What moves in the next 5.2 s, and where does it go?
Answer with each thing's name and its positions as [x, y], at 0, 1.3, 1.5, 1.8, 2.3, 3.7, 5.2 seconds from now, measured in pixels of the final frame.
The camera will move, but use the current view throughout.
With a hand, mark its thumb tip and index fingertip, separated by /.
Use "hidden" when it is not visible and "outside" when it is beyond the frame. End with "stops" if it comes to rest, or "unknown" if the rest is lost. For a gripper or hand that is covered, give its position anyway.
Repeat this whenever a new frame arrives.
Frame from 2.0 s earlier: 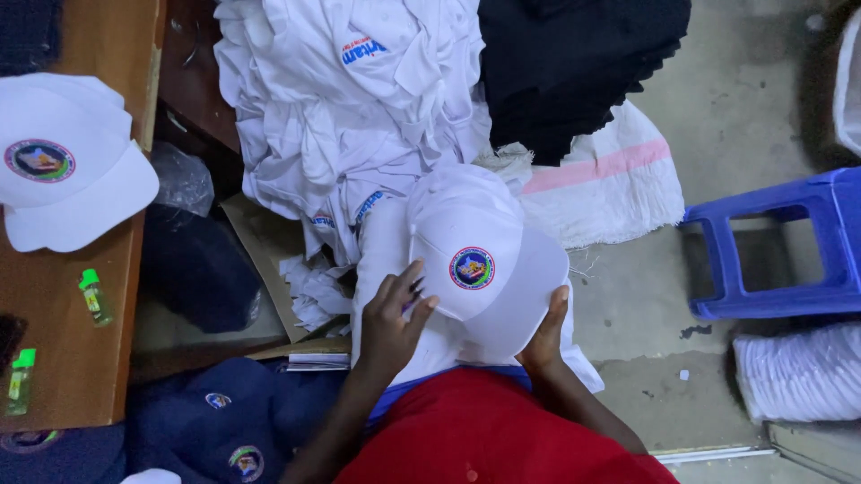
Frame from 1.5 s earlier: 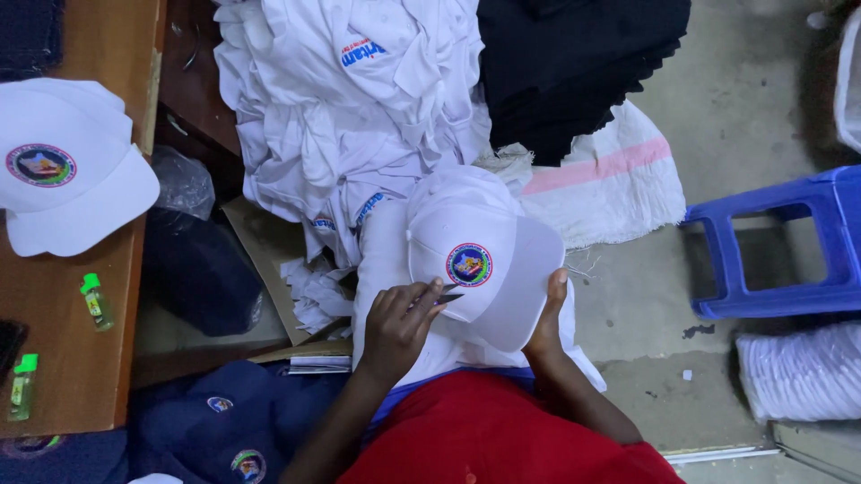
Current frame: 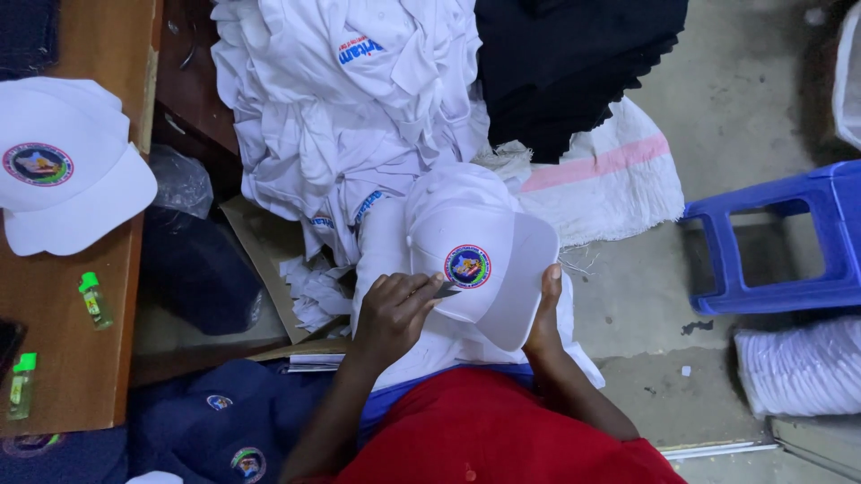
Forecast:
right hand: [552, 249]/[511, 240] [537, 266]/[498, 253] [528, 269]/[484, 250] [529, 275]/[480, 257] [529, 272]/[486, 254] [532, 270]/[488, 257] [525, 280]/[485, 261]

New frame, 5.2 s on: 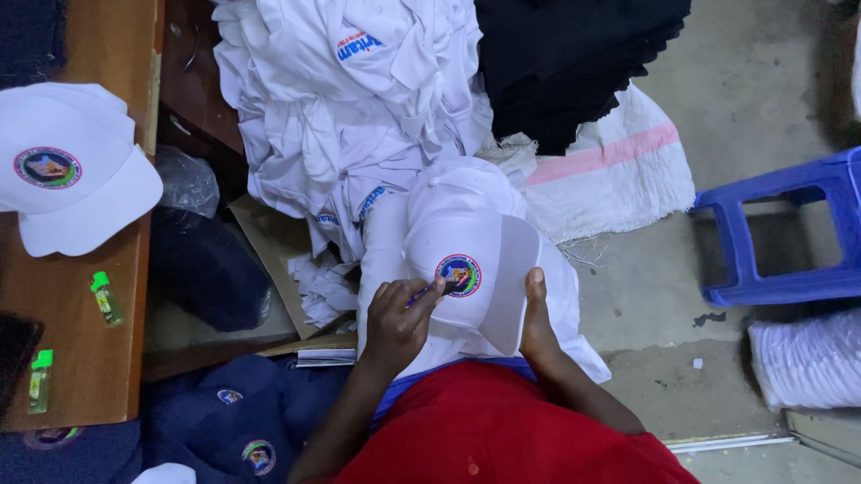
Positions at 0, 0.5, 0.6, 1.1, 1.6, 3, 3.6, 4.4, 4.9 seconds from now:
white cap with round logo: [472, 276] [472, 276] [472, 278] [467, 281] [455, 273] [429, 269] [427, 260] [424, 291] [428, 294]
purple thread snips: [430, 290] [439, 287] [438, 289] [425, 386] [347, 299] [88, 363] [79, 369] stops
left hand: [434, 298]/[447, 282] [433, 297]/[447, 283] [433, 299]/[447, 286] [450, 407]/[486, 406] [363, 285]/[347, 249] [99, 361]/[59, 367] [436, 281]/[439, 262] [413, 285]/[415, 285] [431, 296]/[428, 296]
right hand: [526, 273]/[487, 255] [524, 276]/[488, 259] [526, 271]/[488, 256] [540, 279]/[491, 254] [499, 315]/[491, 264] [434, 320]/[429, 302] [455, 265]/[445, 251] [433, 270]/[421, 267] [430, 290]/[428, 292]

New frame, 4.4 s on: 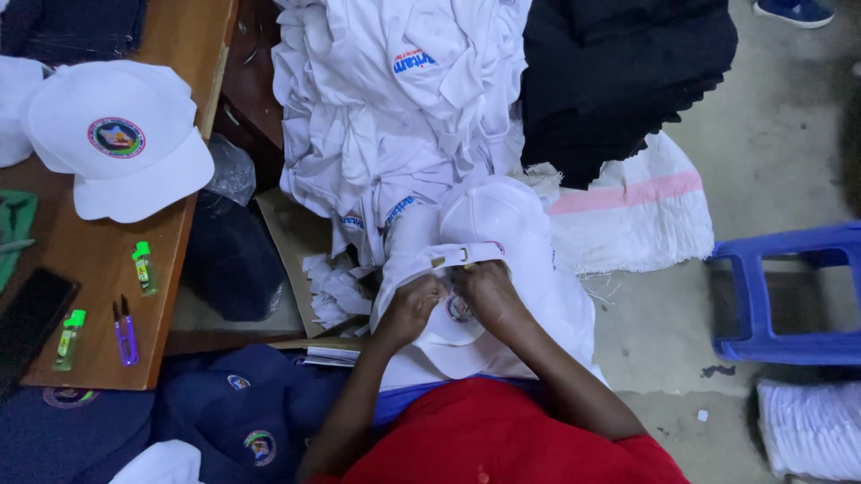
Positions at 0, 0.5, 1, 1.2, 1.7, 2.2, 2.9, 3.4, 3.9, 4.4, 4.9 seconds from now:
white cap with round logo: [451, 302] [454, 306] [480, 283] [441, 284] [448, 288] [430, 312] [445, 322] [438, 333] [422, 327] [423, 329] [412, 331]
white embroidery backing scraps: hidden hidden [446, 399] [469, 375] hidden hidden hidden [355, 335] [347, 348] [358, 309] [336, 329]
left hand: [441, 295]/[444, 296] [458, 308]/[453, 308] [442, 384]/[435, 401] [473, 332]/[466, 330] [431, 289]/[428, 291] [426, 327]/[419, 328] [426, 320]/[420, 319] [428, 319]/[415, 307] [414, 303]/[403, 305] [414, 324]/[409, 331] [417, 327]/[405, 328]
right hand: [461, 284]/[449, 279] [457, 302]/[455, 303] [491, 261]/[494, 253] [463, 274]/[469, 269] [470, 288]/[473, 289] [442, 283]/[438, 262] [458, 298]/[464, 253] [446, 309]/[458, 291] [435, 304]/[438, 294] [436, 292]/[441, 287] [421, 302]/[426, 289]

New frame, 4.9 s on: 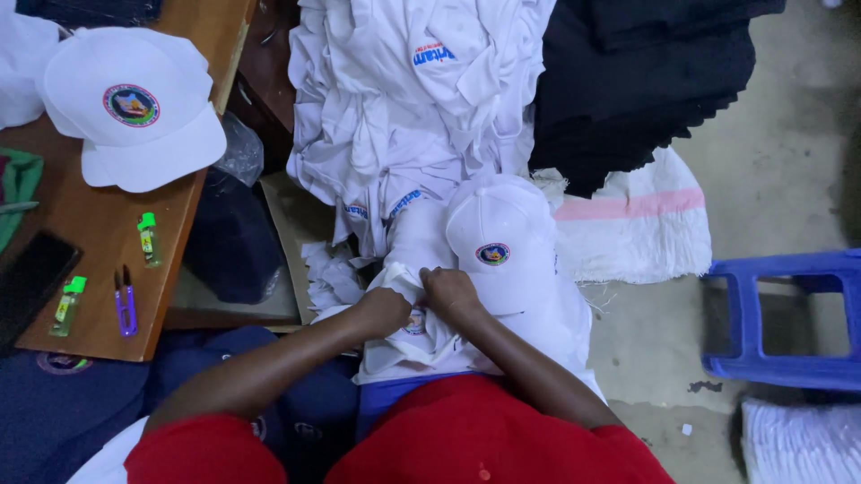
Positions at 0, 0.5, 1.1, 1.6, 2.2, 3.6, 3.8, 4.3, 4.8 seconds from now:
white cap with round logo: [410, 323] [415, 332] [416, 317] [437, 315] [433, 317] [426, 312] [428, 312] stops
white embroidery backing scraps: [334, 315] [352, 305] hidden hidden [335, 342] [340, 301] [375, 286] [371, 358] [334, 332]
left hand: [414, 319]/[403, 319] [405, 332]/[398, 336] [402, 296]/[404, 296] [428, 303]/[423, 304] [407, 326]/[404, 307] [401, 303]/[399, 309] [403, 320]/[401, 329] [392, 332]/[388, 340] [416, 327]/[412, 327]
right hand: [422, 295]/[427, 281] [428, 287]/[428, 289] [448, 309]/[461, 291] [436, 302]/[427, 282] [424, 303]/[424, 296] [415, 311]/[414, 299] [412, 300]/[413, 296] [413, 289]/[415, 287] [436, 332]/[424, 312]

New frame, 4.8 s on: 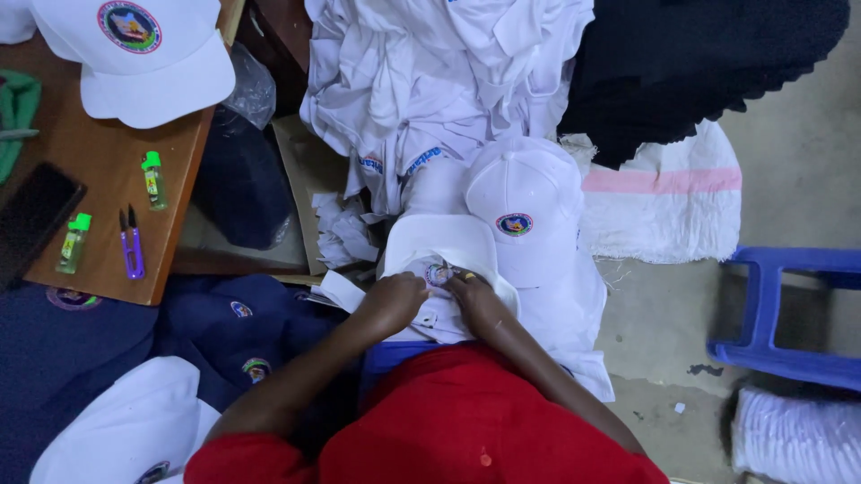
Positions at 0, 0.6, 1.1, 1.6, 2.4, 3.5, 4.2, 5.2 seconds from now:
white cap with round logo: [444, 273] [435, 258] [422, 256] [418, 268] [400, 274] [413, 275] [421, 233] [426, 215]
white embroidery backing scraps: [342, 290] [357, 292] [362, 298] [374, 250] [336, 299] [325, 291] [318, 280] [315, 243]
left hand: [427, 293]/[422, 292] [427, 275]/[442, 267] [435, 272]/[440, 269] [438, 284]/[434, 288] [419, 308]/[422, 304] [402, 256]/[396, 270] [393, 260]/[388, 271] [428, 261]/[435, 250]
right hand: [446, 299]/[435, 277] [471, 268]/[480, 248] [447, 257]/[469, 221] [439, 247]/[447, 244] [433, 259]/[431, 244] [429, 253]/[422, 219] [452, 228]/[464, 221] [464, 221]/[476, 206]

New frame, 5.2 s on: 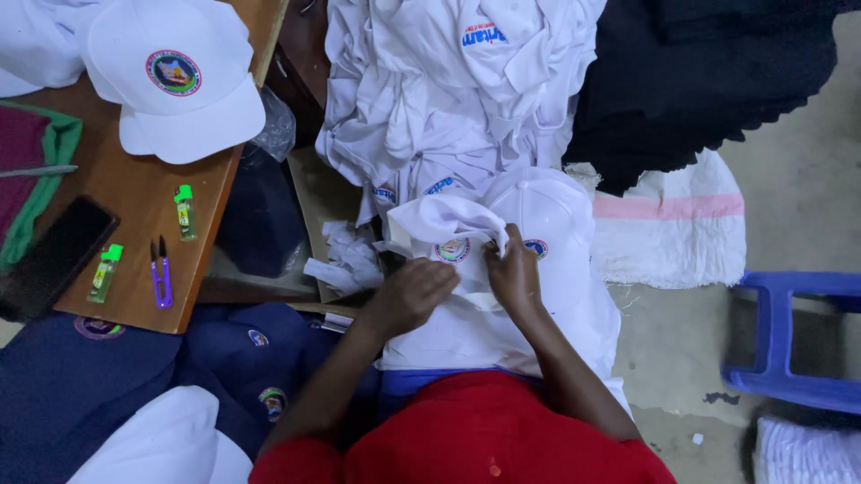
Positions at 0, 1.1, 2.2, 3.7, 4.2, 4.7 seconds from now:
white cap with round logo: [447, 245] [430, 284] [457, 274] [446, 272] [434, 282] [480, 285]
left hand: [452, 289]/[458, 279] [450, 295]/[451, 297] [456, 310]/[457, 310] [445, 300]/[451, 306] [446, 293]/[443, 295] [486, 282]/[484, 263]
right hand: [484, 250]/[496, 235] [467, 293]/[464, 299] [456, 299]/[448, 295] [448, 300]/[448, 297] [516, 254]/[479, 265] [504, 276]/[514, 272]

